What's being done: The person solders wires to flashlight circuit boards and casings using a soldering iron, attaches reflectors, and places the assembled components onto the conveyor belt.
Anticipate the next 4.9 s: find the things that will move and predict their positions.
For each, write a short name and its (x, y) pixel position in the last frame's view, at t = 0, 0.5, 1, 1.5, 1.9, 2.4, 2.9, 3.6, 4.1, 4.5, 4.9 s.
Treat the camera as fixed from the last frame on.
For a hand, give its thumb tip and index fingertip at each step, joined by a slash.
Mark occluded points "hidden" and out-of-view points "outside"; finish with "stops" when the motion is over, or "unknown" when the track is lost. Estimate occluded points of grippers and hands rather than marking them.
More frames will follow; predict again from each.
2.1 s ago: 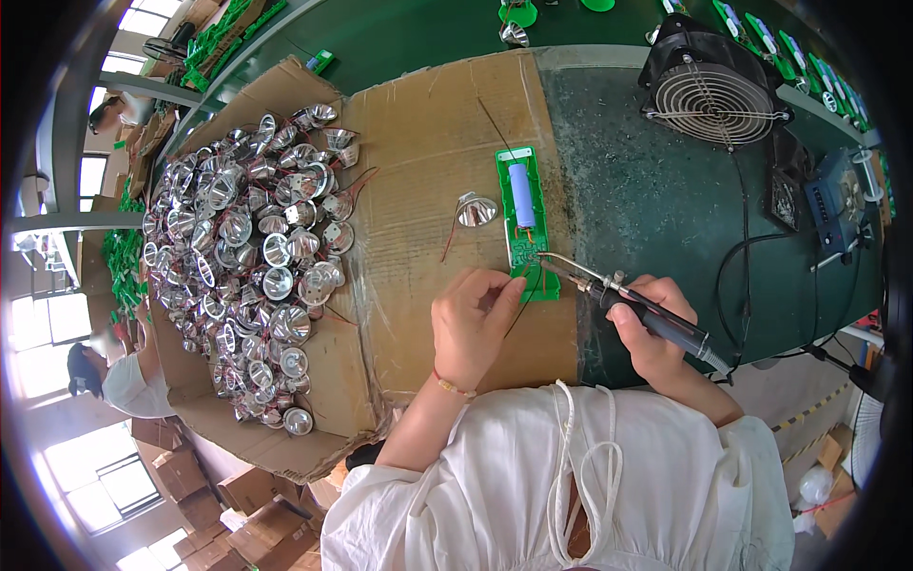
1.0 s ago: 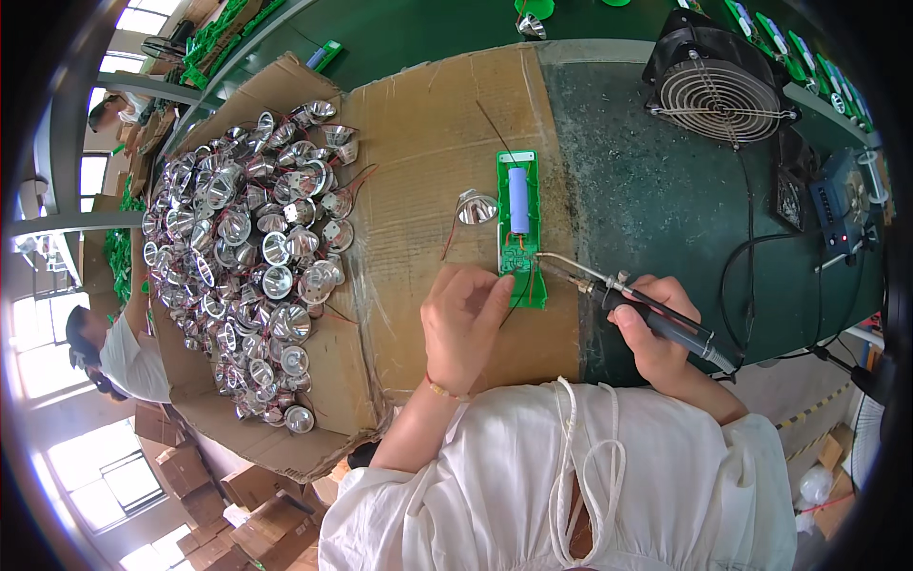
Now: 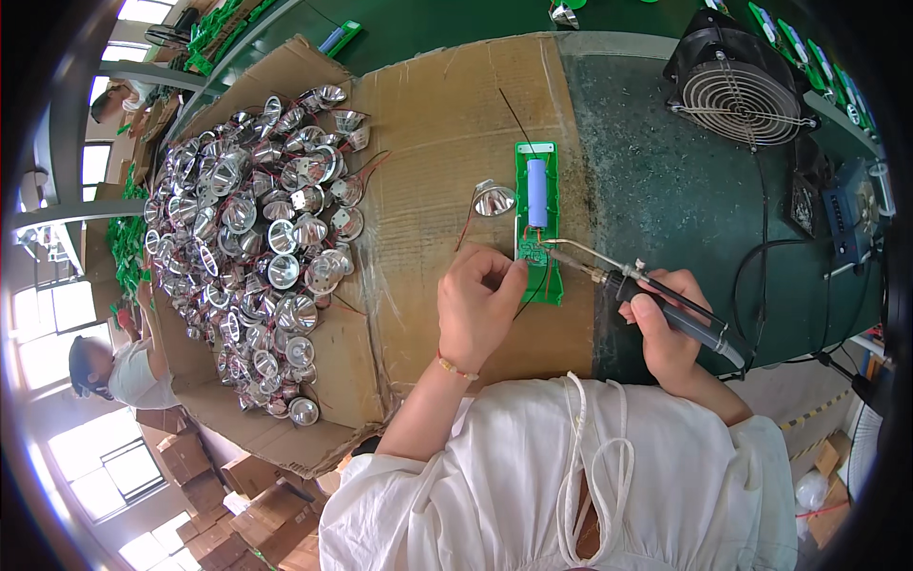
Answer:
soldering iron: (660, 305) (702, 281) (698, 288) (688, 283) (695, 296) (692, 285) (687, 279) (693, 269) (634, 277) (626, 273) (626, 271)
green flashlight casing with battery: (538, 221) (567, 188) outside stops
silver reflector with wires: hidden (579, 300) outside stops
silver reflector with wires: (494, 198) (494, 198) (375, 83) (373, 84) (373, 84) (373, 84) (368, 90) hidden hidden hidden hidden
green flashlight casing with battery: (338, 39) (338, 39) (338, 39) (338, 39) (338, 39) (435, 37) (502, 170) stops
left hand: (518, 263)/(511, 272) (528, 238)/(517, 249) (433, 105)/(423, 100) (531, 42)/(525, 17) outside (456, 36)/outside (379, 97)/(382, 65) (439, 187)/(424, 172) (461, 229)/(455, 232) (483, 229)/(474, 229) (489, 225)/(482, 226)
right hand: (636, 295)/(642, 286) (679, 268)/(683, 263) (673, 264)/(678, 264) (665, 269)/(674, 267) (670, 284)/(680, 279) (672, 273)/(680, 270) (673, 262)/(677, 262) (675, 251)/(677, 246) (603, 277)/(617, 255) (587, 258)/(601, 249) unknown

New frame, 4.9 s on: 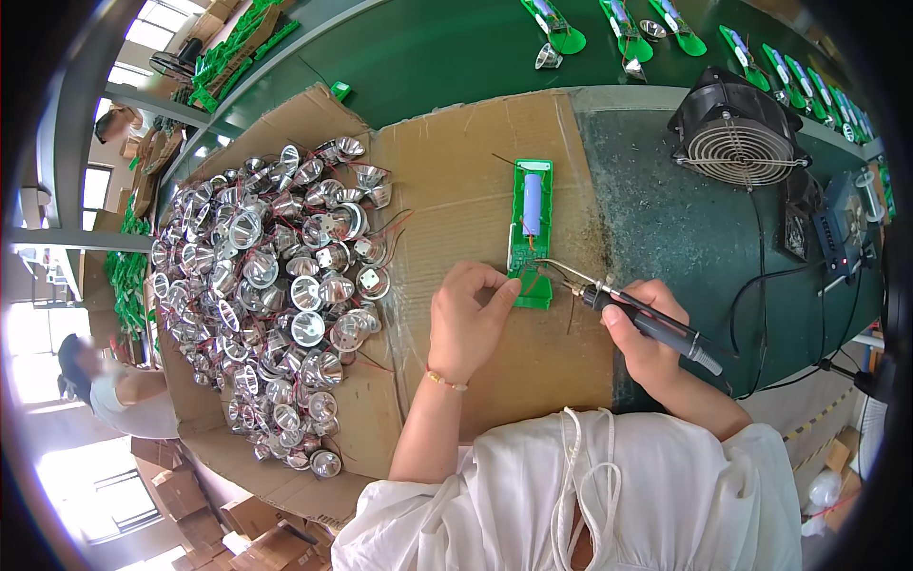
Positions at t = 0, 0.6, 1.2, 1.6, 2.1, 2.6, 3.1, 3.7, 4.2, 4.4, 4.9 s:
soldering iron: (642, 320) (641, 318) (652, 318) (644, 314) (640, 310) (641, 307) (649, 312) (692, 286) (695, 298) (697, 295) (695, 282)
silver reflector with wires: hidden hidden hidden hidden hidden hidden hidden (535, 197) (531, 56) stops
green flashlight casing with battery: (531, 233) (531, 233) (531, 233) (531, 233) (531, 233) (531, 233) (531, 233) (542, 116) (527, 20) stops
green flashlight casing with battery: (341, 91) (341, 91) (341, 91) (341, 91) (341, 91) (341, 91) (341, 91) (341, 91) (347, 86) (386, 56) (525, 247)
left hand: (512, 282)/(504, 282) (510, 282)/(501, 282) (509, 284)/(500, 284) (510, 282)/(500, 284) (509, 280)/(499, 284) (510, 275)/(501, 281) (509, 275)/(501, 282) (515, 159)/(508, 167) (368, 94)/(356, 69) (407, 49)/(379, 28) (435, 207)/(418, 203)

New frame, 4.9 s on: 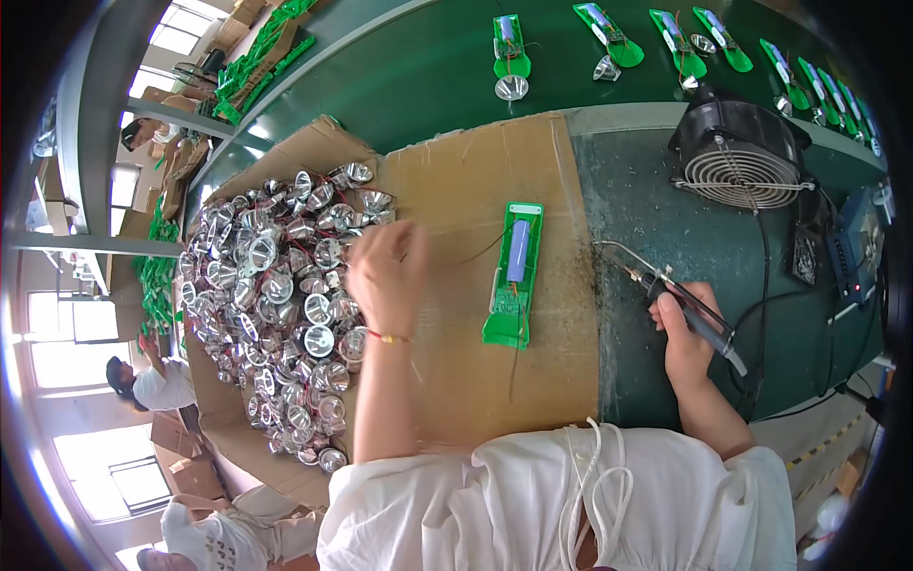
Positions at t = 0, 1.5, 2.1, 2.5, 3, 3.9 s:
soldering iron: (688, 311) (618, 361) (610, 369) (620, 358) (621, 357) (607, 354)
left hand: (430, 234)/(414, 230) (495, 316)/(488, 316) (496, 314)/(489, 317) (495, 314)/(489, 316) (490, 312)/(483, 315) (492, 308)/(484, 317)
right hand: (661, 294)/(667, 290) (580, 349)/(593, 342) (575, 358)/(585, 348) (585, 349)/(596, 337) (585, 346)/(596, 335) (573, 346)/(586, 338)

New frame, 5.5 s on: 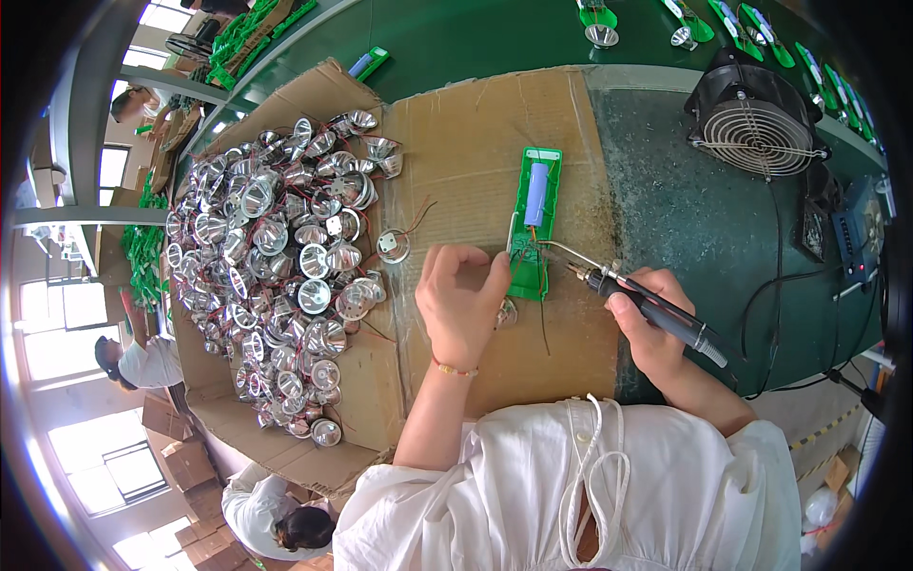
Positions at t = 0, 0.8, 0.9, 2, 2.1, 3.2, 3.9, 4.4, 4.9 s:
soldering iron: (649, 307) (656, 310) (655, 310) (657, 310) (657, 310) (640, 307) (662, 308) (706, 300) (697, 304)
green flashlight casing with battery: (534, 223) (534, 223) (534, 223) (533, 224) (533, 224) (533, 224) (533, 224) (544, 171) (563, 12)
silver reflector with wires: (505, 313) (519, 308) (516, 308) hidden hidden hidden hidden (525, 268) (535, 47)
green flashlight casing with battery: (367, 63) (367, 63) (367, 63) (367, 63) (367, 63) (367, 63) (367, 63) (367, 63) (409, 55)
left hand: (503, 259)/(488, 262) (512, 265)/(506, 260) (512, 267)/(507, 263) (515, 266)/(508, 265) (515, 266)/(508, 264) (516, 273)/(516, 255) (513, 273)/(513, 263) (515, 220)/(513, 229) (428, 35)/(403, 4)
right hand: (614, 295)/(624, 285) (621, 299)/(633, 291) (620, 302)/(633, 293) (620, 301)/(632, 293) (622, 300)/(634, 293) (606, 297)/(618, 287) (632, 298)/(641, 290) (676, 287)/(686, 282) (662, 285)/(676, 279)

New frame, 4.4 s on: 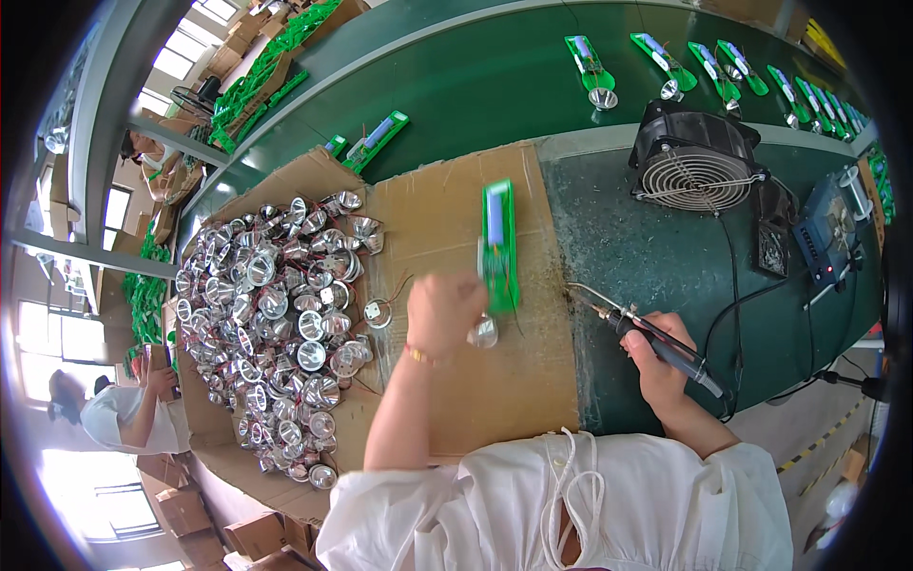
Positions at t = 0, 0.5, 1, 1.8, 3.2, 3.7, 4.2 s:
soldering iron: (659, 341) (653, 346) (655, 328) (646, 353) (610, 360) (614, 358) (600, 353)
green flashlight casing with battery: (498, 247) (515, 94) stops
silver reflector with wires: (482, 331) (491, 134) stops
green flashlight casing with battery: (375, 141) (388, 139) (448, 196) (501, 292) stops
left hand: (481, 289)/(481, 296) (406, 116)/(383, 85) (471, 200)/(433, 140) (467, 326)/(463, 326) (491, 330)/(485, 330) (491, 339)/(484, 330) (490, 328)/(486, 332)
right hand: (629, 334)/(639, 327) (619, 333)/(632, 325) (636, 319)/(642, 319) (615, 346)/(624, 334) (578, 355)/(590, 344) (580, 353)/(591, 341) (570, 349)/(581, 341)

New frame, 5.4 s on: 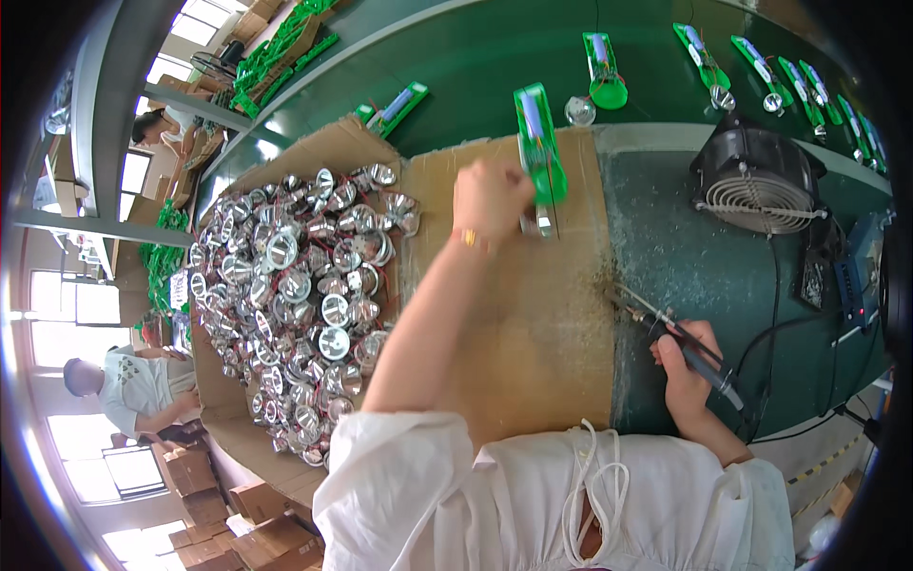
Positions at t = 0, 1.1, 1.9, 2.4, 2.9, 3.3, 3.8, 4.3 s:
soldering iron: (688, 348) (690, 337) (658, 393) (635, 380) (651, 382) (663, 381) (658, 380) (654, 390)
silver reflector with wires: (539, 223) (531, 143) stops
green flashlight casing with battery: (539, 143) (551, 113) stops
left hand: (526, 177)/(521, 182) (532, 304)/(481, 265) (515, 342)/(509, 343) (525, 335)/(516, 342) (526, 332)/(516, 341) (508, 357)/(483, 323) (513, 361)/(507, 354) (541, 340)/(535, 340)
right hand: (663, 337)/(672, 333) (673, 324)/(676, 319) (626, 387)/(640, 372) (604, 372)/(615, 362) (622, 371)/(632, 360) (633, 369)/(643, 357) (628, 369)/(640, 359) (622, 381)/(633, 370)

